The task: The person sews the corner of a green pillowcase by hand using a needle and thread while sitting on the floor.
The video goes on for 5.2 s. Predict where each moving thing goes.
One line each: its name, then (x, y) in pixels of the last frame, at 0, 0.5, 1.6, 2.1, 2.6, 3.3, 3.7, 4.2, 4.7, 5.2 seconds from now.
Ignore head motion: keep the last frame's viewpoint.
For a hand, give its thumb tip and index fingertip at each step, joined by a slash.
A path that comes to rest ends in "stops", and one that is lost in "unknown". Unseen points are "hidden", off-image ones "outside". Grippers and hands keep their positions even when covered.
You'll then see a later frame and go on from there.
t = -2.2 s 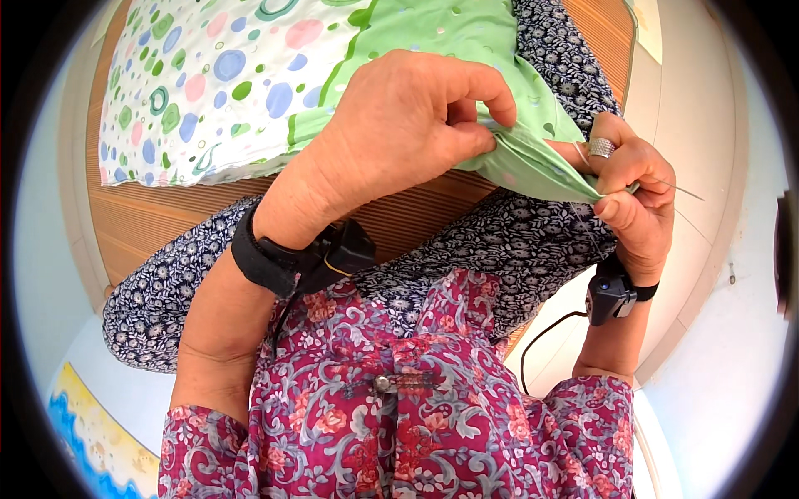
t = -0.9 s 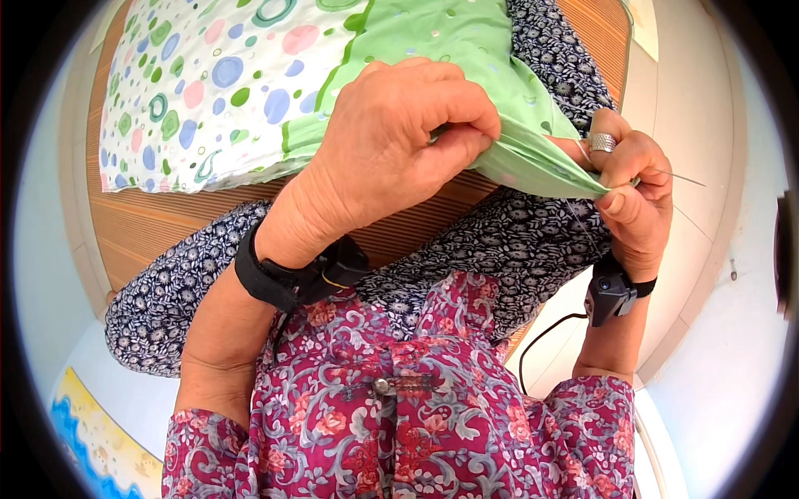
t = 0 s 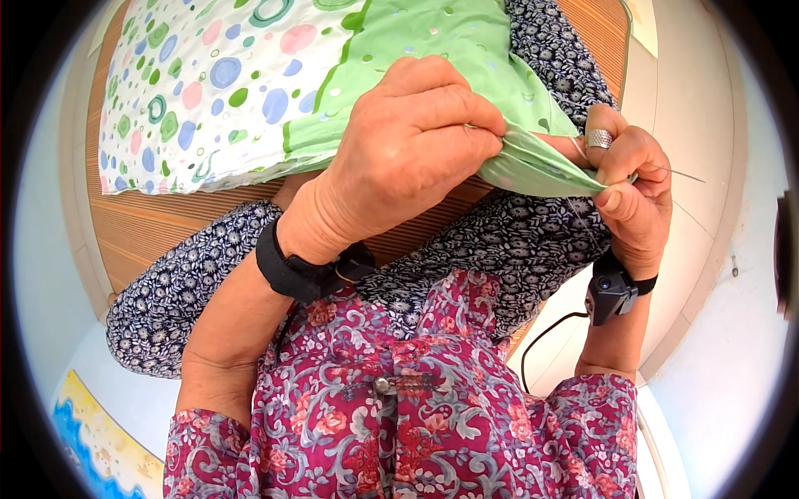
green and white dotted pillowcase with pillow: (313, 89) (315, 88) (323, 77) (320, 58) (347, 30) (354, 24) (349, 34) (344, 40) (339, 45) (356, 42)
sewing needle with white thread: (680, 175) (682, 169) (688, 150) (680, 132) (673, 116) (672, 111) (642, 100) (663, 120) stops
left hand: (477, 147)/(487, 140) (477, 153)/(488, 144) (455, 122)/(473, 131) (454, 110)/(479, 96) (473, 96)/(498, 91) (496, 97)/(510, 83) (491, 96)/(492, 87) (496, 130)/(504, 99) (490, 129)/(498, 115) (504, 119)/(507, 119)
right hand: (601, 199)/(606, 184) (605, 190)/(607, 181) (615, 147)/(616, 152) (599, 143)/(602, 115) (608, 99)/(602, 109) (606, 90)/(596, 103) (585, 94)/(567, 107) (610, 97)/(592, 105) (616, 101)/(598, 108) (607, 103)/(591, 110)

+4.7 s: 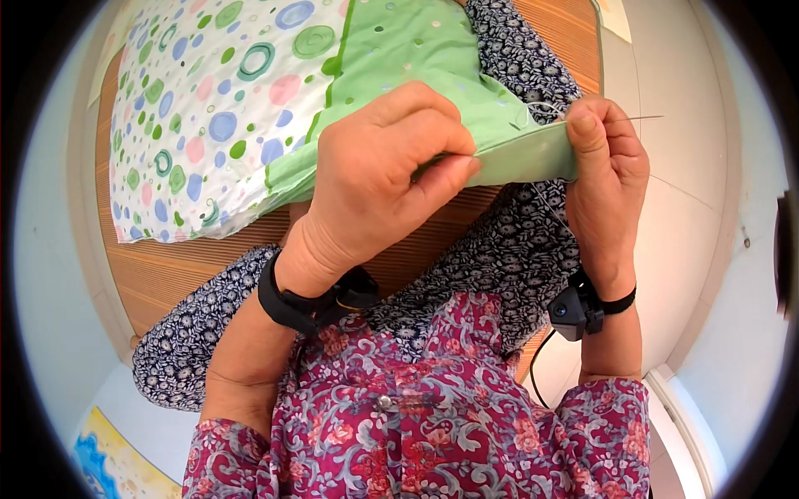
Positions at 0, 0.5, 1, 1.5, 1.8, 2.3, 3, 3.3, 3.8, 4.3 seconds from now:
sewing needle with white thread: (639, 119) (634, 116) (619, 116) (604, 135) (596, 136) (610, 155) (532, 154) (534, 154) (527, 154) (519, 152)
left hand: (457, 160)/(459, 146) (464, 150)/(462, 152) (465, 124)/(468, 112) (497, 180)/(493, 159) (490, 167)/(488, 159) (472, 152)/(478, 145) (467, 153)/(474, 150) (467, 153)/(471, 149) (468, 156)/(474, 150) (473, 175)/(480, 154)
right hand: (576, 105)/(562, 116) (568, 109)/(556, 119) (545, 112)/(537, 126) (525, 133)/(524, 149) (531, 136)/(522, 147) (620, 164)/(619, 161) (560, 172)/(562, 158) (561, 173)/(564, 157) (558, 173)/(559, 164) (554, 169)/(547, 157)

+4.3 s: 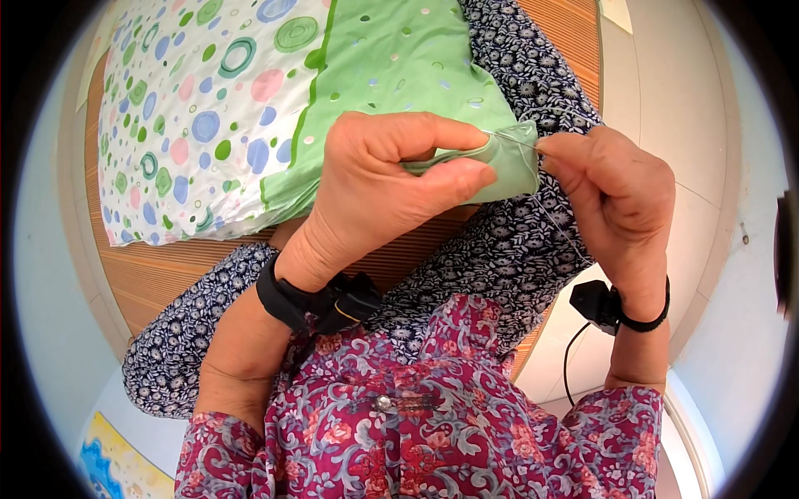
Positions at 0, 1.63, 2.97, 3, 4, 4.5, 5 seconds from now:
sewing needle with white thread: (517, 141) (512, 132) (502, 130) (502, 130) (506, 122) (499, 130) (481, 160)
left hand: (467, 167)/(474, 144) (464, 149)/(460, 138) (458, 146)/(457, 132) (457, 145)/(456, 131) (449, 138)/(449, 126) (459, 142)/(463, 135) (460, 164)/(470, 159)
right hand: (555, 159)/(547, 146) (555, 146)/(547, 132) (550, 146)/(540, 131) (548, 146)/(539, 132) (553, 131)/(544, 116) (552, 123)/(529, 111) (537, 171)/(497, 156)

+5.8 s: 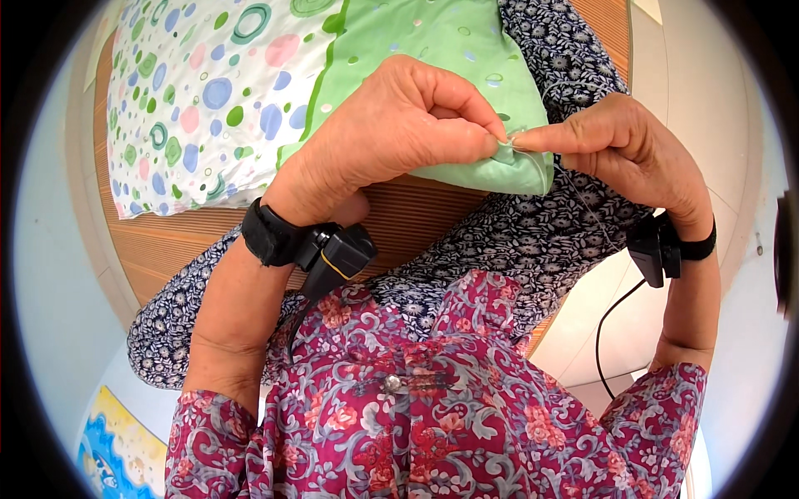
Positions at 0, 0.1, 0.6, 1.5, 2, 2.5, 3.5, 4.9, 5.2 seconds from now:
sewing needle with white thread: (507, 143) (507, 145) (509, 148) (515, 135) (517, 134) (517, 131) (505, 120) (540, 131) (531, 131)
left hand: (488, 147)/(496, 143) (488, 147)/(497, 143) (491, 145)/(498, 144) (487, 135)/(488, 135) (478, 140)/(486, 134) (477, 133)/(492, 129) (476, 129)/(474, 122) (481, 126)/(485, 114) (480, 128)/(489, 113)
right hand: (563, 153)/(519, 143) (561, 154)/(517, 145) (554, 155)/(520, 142) (555, 152)/(530, 137) (562, 152)/(531, 136) (564, 148)/(533, 133) (560, 150)/(528, 122) (574, 144)/(567, 137) (571, 148)/(563, 141)

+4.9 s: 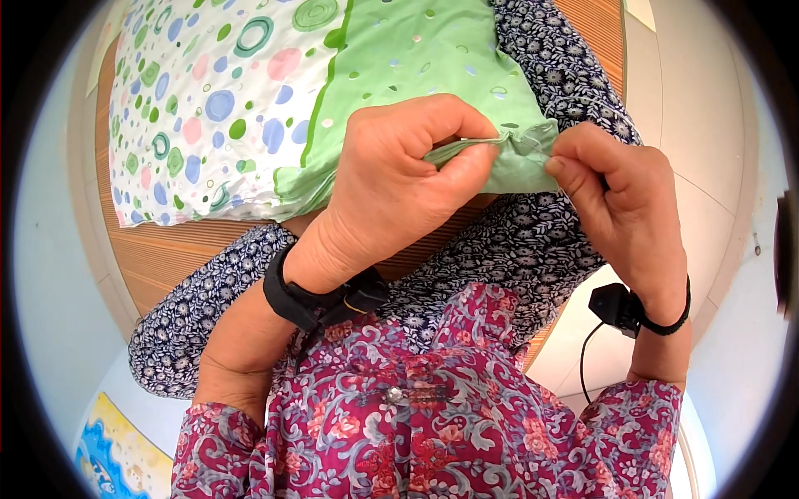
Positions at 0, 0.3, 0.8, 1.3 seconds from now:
sewing needle with white thread: (533, 150) (525, 150) (528, 135) (518, 141)
right hand: (566, 162)/(559, 155) (563, 166)/(555, 159) (572, 145)/(551, 140) (570, 150)/(541, 143)

